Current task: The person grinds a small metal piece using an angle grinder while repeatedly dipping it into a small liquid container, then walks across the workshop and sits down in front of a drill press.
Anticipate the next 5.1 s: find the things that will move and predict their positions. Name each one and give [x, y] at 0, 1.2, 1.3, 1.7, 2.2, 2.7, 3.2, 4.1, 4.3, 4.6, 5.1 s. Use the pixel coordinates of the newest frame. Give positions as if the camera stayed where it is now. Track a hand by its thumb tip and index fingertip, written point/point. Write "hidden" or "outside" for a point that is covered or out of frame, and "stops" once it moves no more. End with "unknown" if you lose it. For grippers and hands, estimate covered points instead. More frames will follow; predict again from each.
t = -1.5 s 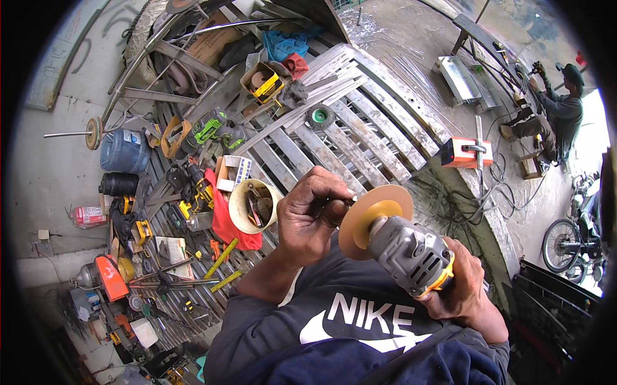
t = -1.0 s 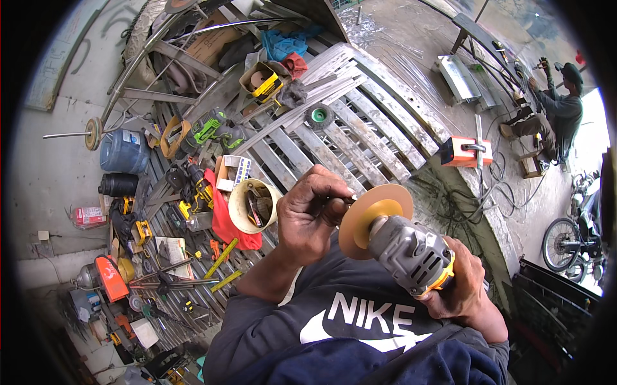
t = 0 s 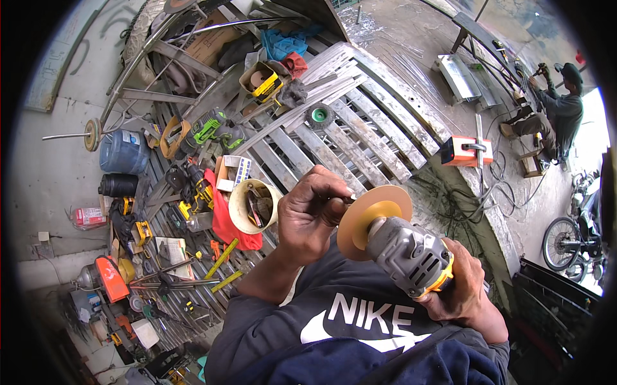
yellow and grey angle grinder: [406, 252] [407, 253] [407, 253] [411, 254] [418, 250] [424, 247] [430, 233] [434, 226] [439, 222] [447, 220] [448, 224]
small metal drill bit: [350, 198] hidden hidden [347, 195] [330, 186] [319, 180] [312, 166] [304, 149] [332, 169] [344, 180] [350, 191]
right hand: [408, 299]/[438, 238] [409, 300]/[438, 236] [409, 301]/[438, 236] [412, 300]/[440, 238] [416, 294]/[445, 239] [419, 290]/[449, 239] [423, 280]/[452, 231] [429, 272]/[453, 229] [434, 268]/[454, 228] [441, 263]/[459, 229] [442, 265]/[459, 233]

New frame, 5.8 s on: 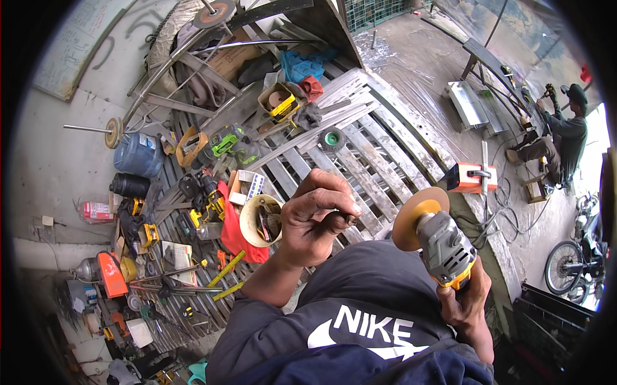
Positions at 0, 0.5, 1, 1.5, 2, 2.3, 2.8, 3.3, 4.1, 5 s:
yellow and grey angle grinder: [444, 245] [445, 243] [445, 243] [444, 244] [444, 246] [443, 247] [438, 255] [425, 266] stops
small metal drill bit: [350, 218] [365, 220] [362, 211] [356, 200] [360, 196] [360, 193] [361, 194] [370, 210] [374, 214] [377, 216]
left hand: [356, 218]/[353, 213] [343, 218]/[359, 211] [351, 210]/[355, 199] [352, 199]/[350, 190] [357, 194]/[352, 184] [355, 196]/[352, 189] [354, 200]/[356, 192] [366, 217]/[365, 204] [370, 218]/[374, 208] [370, 219]/[376, 210]
right hand: [437, 284]/[456, 254] [438, 282]/[456, 252] [438, 283]/[456, 253] [436, 284]/[456, 253] [436, 287]/[456, 253] [434, 289]/[457, 252] [426, 301]/[457, 255] [414, 313]/[449, 260] stops

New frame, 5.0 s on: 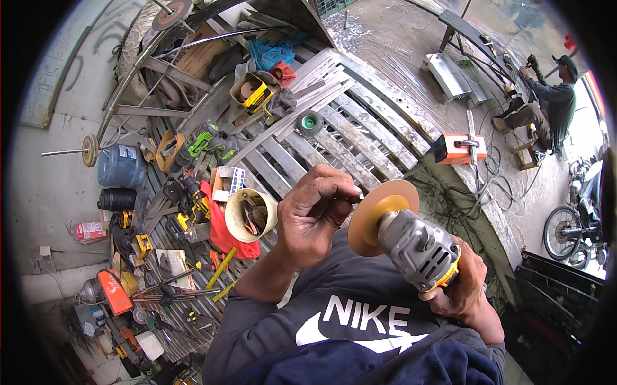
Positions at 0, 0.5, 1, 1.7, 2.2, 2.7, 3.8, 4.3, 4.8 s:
small metal drill bit: [358, 198] [358, 199] [352, 194] [355, 198] [356, 198] [356, 198] [340, 189] [340, 198] [346, 197]
left hand: [351, 202]/[356, 192] [350, 202]/[355, 192] [346, 200]/[347, 190] [348, 201]/[353, 191] [349, 201]/[354, 193] [350, 201]/[355, 193] [329, 194]/[340, 188] [333, 192]/[342, 193] [342, 198]/[343, 189]

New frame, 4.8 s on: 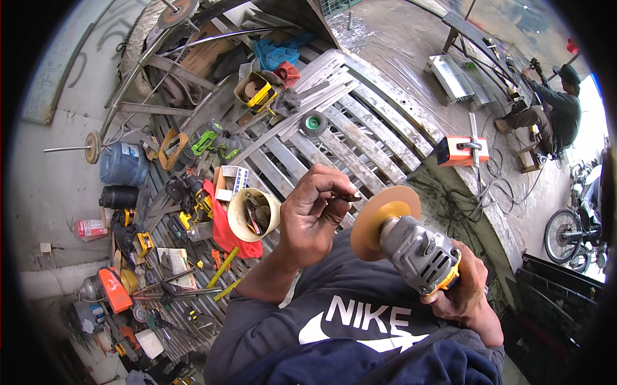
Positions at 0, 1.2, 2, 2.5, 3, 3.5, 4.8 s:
small metal drill bit: [352, 197] [306, 192] [350, 189] [357, 196] [358, 196] hidden [359, 195]
left hand: [347, 199]/[348, 190] [302, 190]/[299, 179] [342, 202]/[348, 185] [352, 204]/[353, 189] [352, 205]/[355, 190] unknown
right hand: [412, 302]/[442, 242] [418, 290]/[446, 239] [413, 300]/[448, 239] stops

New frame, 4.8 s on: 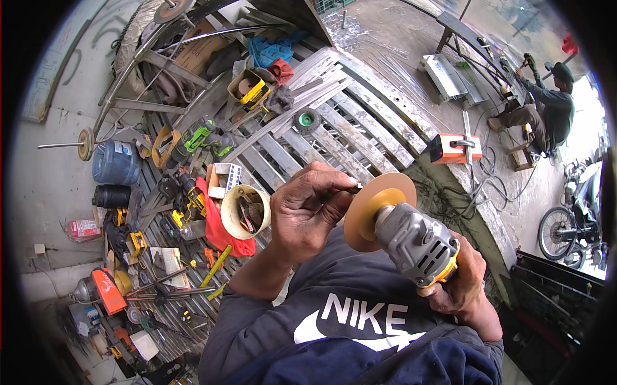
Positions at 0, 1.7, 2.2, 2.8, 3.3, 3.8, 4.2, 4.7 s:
yellow and grey angle grinder: [413, 241] [410, 243] [421, 236] [469, 185] [410, 146] [317, 134] [316, 129] hidden
small metal drill bit: [354, 189] [351, 192] [344, 188] [303, 187] hidden hidden hidden hidden
left hand: [347, 199]/[351, 182] [345, 193]/[351, 191] [338, 184]/[344, 185] [290, 185]/[307, 186] [297, 208]/[297, 205] [329, 288]/[323, 285] [392, 303]/[392, 303] [332, 333]/[333, 332]
right hand: [408, 292]/[438, 231] [408, 295]/[439, 232] [416, 286]/[443, 228] [480, 202]/[461, 197] [431, 178]/[417, 147] [345, 145]/[329, 130] [345, 142]/[329, 117] [246, 142]/[225, 118]

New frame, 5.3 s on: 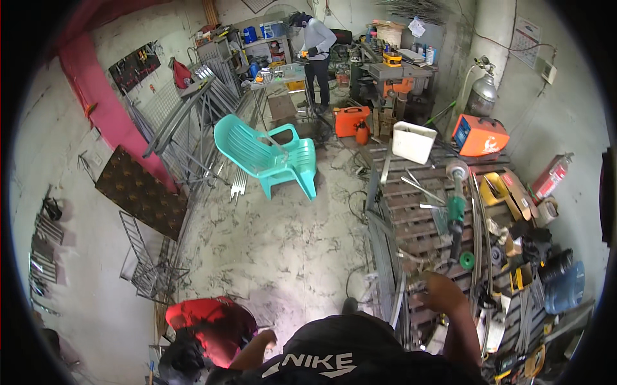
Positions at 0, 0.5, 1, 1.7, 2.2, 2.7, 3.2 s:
teal plastic chair: [269, 157] [269, 157] [269, 152] [303, 113] [303, 156] [309, 160] [309, 160]
left hand: [269, 345]/[270, 344] [268, 316]/[267, 317] [277, 169]/[271, 172] [340, 119]/[341, 121] [332, 120]/[335, 123] [345, 121]/[350, 123] [351, 124]/[354, 123]
right hand: [417, 297]/[421, 279] [375, 189]/[376, 178] [372, 132]/[377, 129] [361, 135]/[366, 140] [306, 159]/[308, 164] [317, 170]/[318, 173] [340, 184]/[340, 186]

